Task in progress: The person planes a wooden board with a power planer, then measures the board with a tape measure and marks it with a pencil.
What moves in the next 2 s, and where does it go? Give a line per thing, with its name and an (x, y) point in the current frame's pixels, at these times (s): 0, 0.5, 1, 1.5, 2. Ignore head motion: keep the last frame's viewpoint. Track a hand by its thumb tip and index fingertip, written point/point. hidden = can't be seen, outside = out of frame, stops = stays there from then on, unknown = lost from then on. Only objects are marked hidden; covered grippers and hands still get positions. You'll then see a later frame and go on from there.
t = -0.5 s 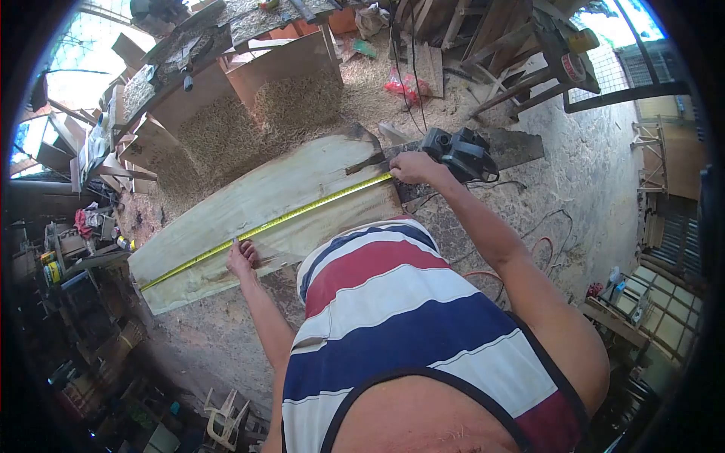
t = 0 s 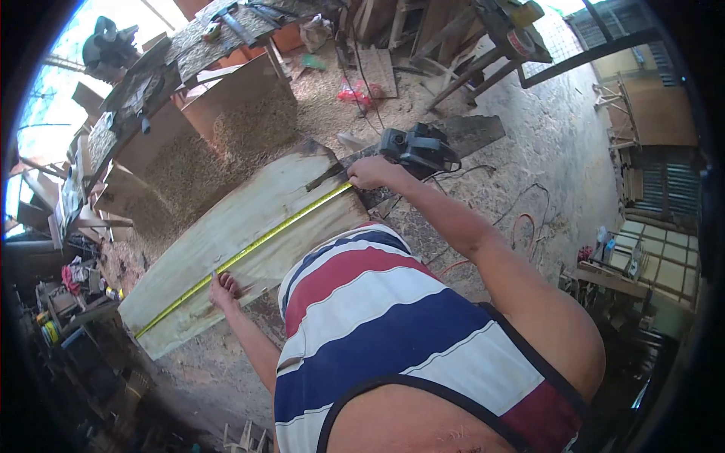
yellow tape measure: (258, 241) (256, 242) (242, 260) (221, 290) (283, 242)
left hand: (213, 272)/(218, 274) (213, 272)/(217, 273) (202, 290)/(205, 280) (189, 301)/(191, 296) (219, 253)/(229, 245)
right hand: (355, 181)/(356, 180) (355, 182)/(356, 180) (360, 188)/(366, 184) (327, 240)/(333, 230) (333, 242)/(347, 237)

